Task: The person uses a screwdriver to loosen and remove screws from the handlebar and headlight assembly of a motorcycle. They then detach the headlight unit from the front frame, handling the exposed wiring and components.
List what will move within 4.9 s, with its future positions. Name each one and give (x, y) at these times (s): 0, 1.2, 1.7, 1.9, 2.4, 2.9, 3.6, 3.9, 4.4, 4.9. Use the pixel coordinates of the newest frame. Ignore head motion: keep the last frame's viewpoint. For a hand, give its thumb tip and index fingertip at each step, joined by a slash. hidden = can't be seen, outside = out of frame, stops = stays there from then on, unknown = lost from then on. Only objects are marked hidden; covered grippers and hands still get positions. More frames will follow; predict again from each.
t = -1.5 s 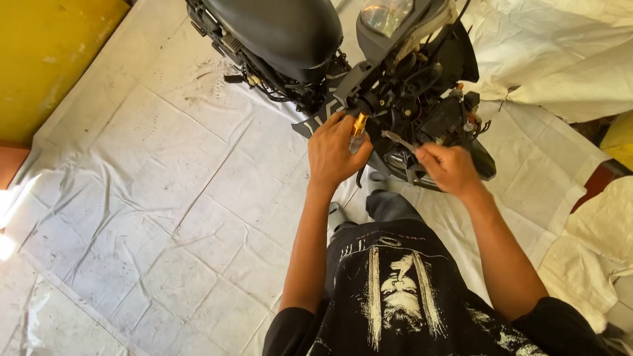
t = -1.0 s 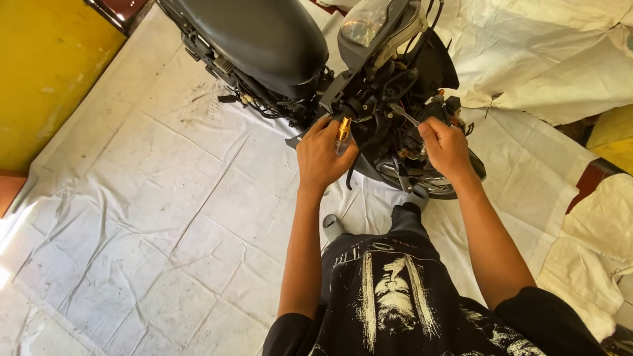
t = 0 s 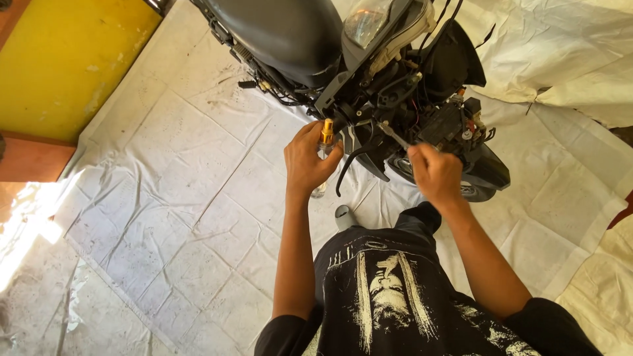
small wire brush: (400, 140) (383, 163) (371, 187) (375, 176) (370, 186) (394, 142) (391, 126) (393, 138) (387, 127) (391, 149)
right hand: (410, 148)/(414, 160) (389, 175)/(390, 179) (376, 190)/(381, 197) (383, 181)/(389, 187) (377, 189)/(382, 191) (404, 151)/(408, 161) (399, 133)/(411, 144) (399, 150)/(415, 163) (393, 141)/(405, 151) (400, 163)/(407, 174)

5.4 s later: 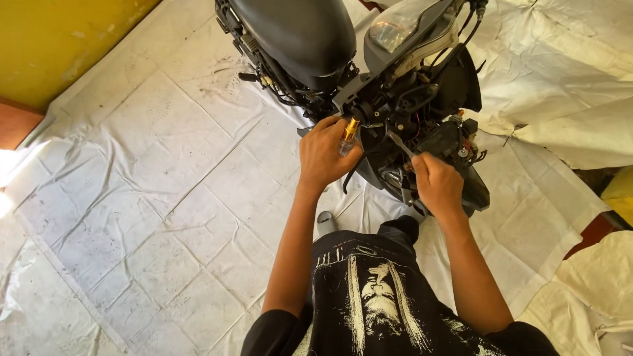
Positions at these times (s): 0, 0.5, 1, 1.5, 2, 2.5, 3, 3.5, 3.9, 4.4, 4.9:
small clear spray bottle with gold top: (349, 137) (346, 136) (348, 135) (349, 132) (349, 132) (343, 127) (324, 181) (337, 197) (333, 192) (328, 177) (328, 180)
small wire brush: (405, 149) (389, 168) (397, 157) (391, 158) (384, 166) (404, 146) (404, 144) (376, 143) (381, 141) (368, 156) (413, 123)
left hand: (358, 145)/(345, 140) (358, 144)/(343, 139) (358, 144)/(345, 139) (360, 142)/(346, 138) (358, 141)/(344, 138) (355, 135)/(340, 133) (339, 180)/(326, 162) (348, 195)/(339, 181) (343, 186)/(330, 173) (337, 170)/(326, 158) (340, 177)/(328, 161)
right hand: (415, 156)/(420, 172) (399, 176)/(396, 190) (408, 167)/(406, 166) (399, 171)/(398, 173) (391, 177)/(392, 178) (417, 153)/(413, 149) (417, 155)/(414, 150) (387, 156)/(386, 149) (393, 152)/(388, 146) (377, 163)/(373, 156) (429, 126)/(425, 120)

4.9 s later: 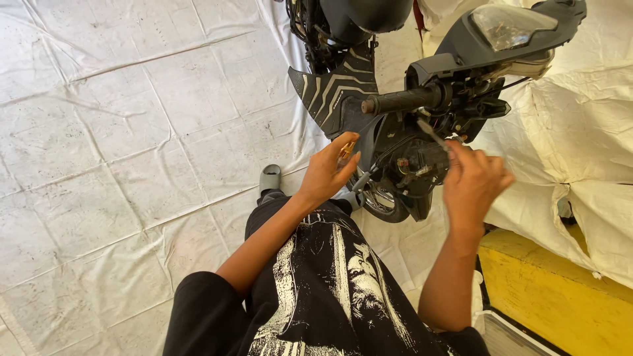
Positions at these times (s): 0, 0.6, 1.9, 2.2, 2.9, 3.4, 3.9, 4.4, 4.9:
small clear spray bottle with gold top: (344, 154) (311, 163) (305, 163) (306, 164) (303, 142) (335, 52) (264, 140) (256, 214) (260, 180)
small wire brush: (438, 140) (428, 131) (391, 150) (398, 146) (431, 125) (432, 129) (380, 131) (347, 138) (359, 168)
left hand: (358, 158)/(357, 135) (324, 167)/(319, 144) (319, 168)/(314, 144) (320, 170)/(317, 144) (324, 147)/(312, 119) (365, 62)/(350, 8) (277, 124)/(252, 92) (268, 200)/(243, 182) (280, 184)/(268, 159)
right hand: (452, 151)/(449, 144) (451, 126)/(443, 127) (407, 127)/(421, 136) (414, 125)/(423, 134) (449, 106)/(459, 122) (444, 123)/(467, 152) (389, 130)/(408, 139) (363, 142)/(376, 144) (377, 168)/(389, 174)

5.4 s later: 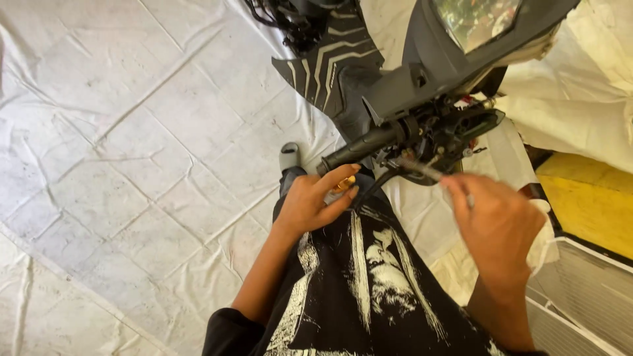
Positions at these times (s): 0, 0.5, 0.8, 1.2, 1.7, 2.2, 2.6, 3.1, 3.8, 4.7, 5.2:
small clear spray bottle with gold top: (340, 187) (355, 178) (355, 179) (341, 176) (334, 175) (324, 170) (318, 175) (315, 176) (316, 178) (310, 174) (309, 174)
small wire brush: (430, 173) (453, 159) (437, 169) (440, 154) (426, 168) (416, 163) (403, 173) (396, 172) (361, 200) (356, 177) (340, 183)
left hand: (352, 191)/(354, 165) (365, 186)/(363, 145) (364, 185)/(364, 144) (356, 181)/(349, 141) (349, 177)/(341, 147) (339, 172)/(330, 141) (334, 175)/(323, 147) (330, 177)/(319, 150) (332, 177)/(321, 152) (323, 172)/(310, 147) (322, 171)/(308, 147)
right hand: (453, 174)/(462, 183) (472, 163)/(483, 168) (463, 173)/(468, 173) (457, 161)/(459, 159) (433, 174)/(436, 173) (427, 172)/(431, 176) (416, 176)/(418, 180) (406, 179)/(403, 183) (378, 202)/(376, 205) (366, 179)/(363, 176) (352, 181)/(345, 175)

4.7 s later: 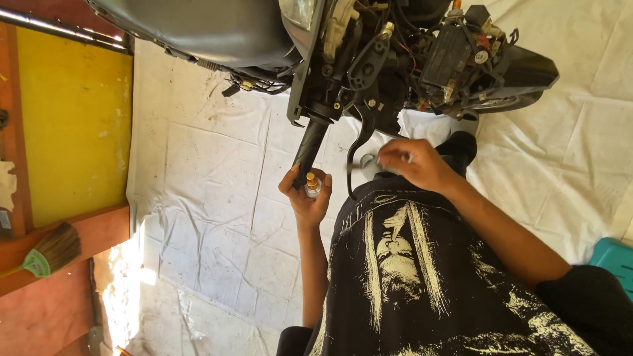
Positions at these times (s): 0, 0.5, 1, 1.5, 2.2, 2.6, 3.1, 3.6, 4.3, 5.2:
small clear spray bottle with gold top: (313, 185) (310, 186) (306, 186) (305, 186) (304, 183) (304, 181) (304, 180) (307, 178) (305, 199) (292, 202)
small wire brush: (369, 165) (360, 176) (352, 189) (353, 188) (354, 147) (361, 141) (371, 104) (368, 112) (353, 124) (342, 122)
left hand: (329, 177)/(296, 167) (326, 178)/(293, 169) (319, 176)/(285, 172) (315, 172)/(281, 170) (314, 171)/(280, 169) (314, 169)/(281, 166) (314, 170)/(282, 166) (316, 170)/(282, 165) (323, 187)/(266, 175) (309, 185)/(262, 170)
right hand: (380, 161)/(377, 160) (371, 170)/(364, 167) (359, 177)/(353, 177) (358, 176)/(351, 177) (366, 137)/(359, 142) (373, 133)/(366, 138) (388, 101)/(379, 105) (383, 107)/(373, 111) (366, 114)/(361, 117) (352, 113)/(348, 116)

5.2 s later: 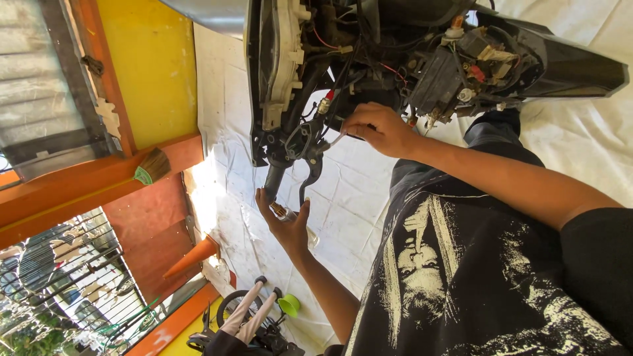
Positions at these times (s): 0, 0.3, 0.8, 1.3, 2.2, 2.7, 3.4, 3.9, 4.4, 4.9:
small clear spray bottle with gold top: (291, 221) (293, 220) (296, 217) (303, 219) (321, 205) (329, 206) (313, 218) (299, 225) (317, 216) (315, 227)
small wire brush: (335, 141) (331, 141) (338, 157) (358, 146) (375, 159) (402, 166) (401, 166) (380, 152) (377, 149) (370, 168)
left hand: (309, 200)/(261, 189) (311, 201)/(259, 193) (320, 200)/(264, 194) (332, 205)/(274, 193) (335, 191)/(300, 194) (338, 196)/(312, 191) (328, 213)/(301, 199) (312, 225)/(295, 209) (313, 223)/(328, 213) (313, 224)/(320, 224)
right hand: (347, 130)/(343, 133) (344, 133)/(341, 135) (352, 146)/(348, 150) (370, 141)/(370, 141) (386, 162)/(393, 166) (415, 177)/(421, 180) (414, 175)/(414, 180) (384, 154)/(389, 158) (381, 155)/(387, 157) (378, 177)/(383, 182)

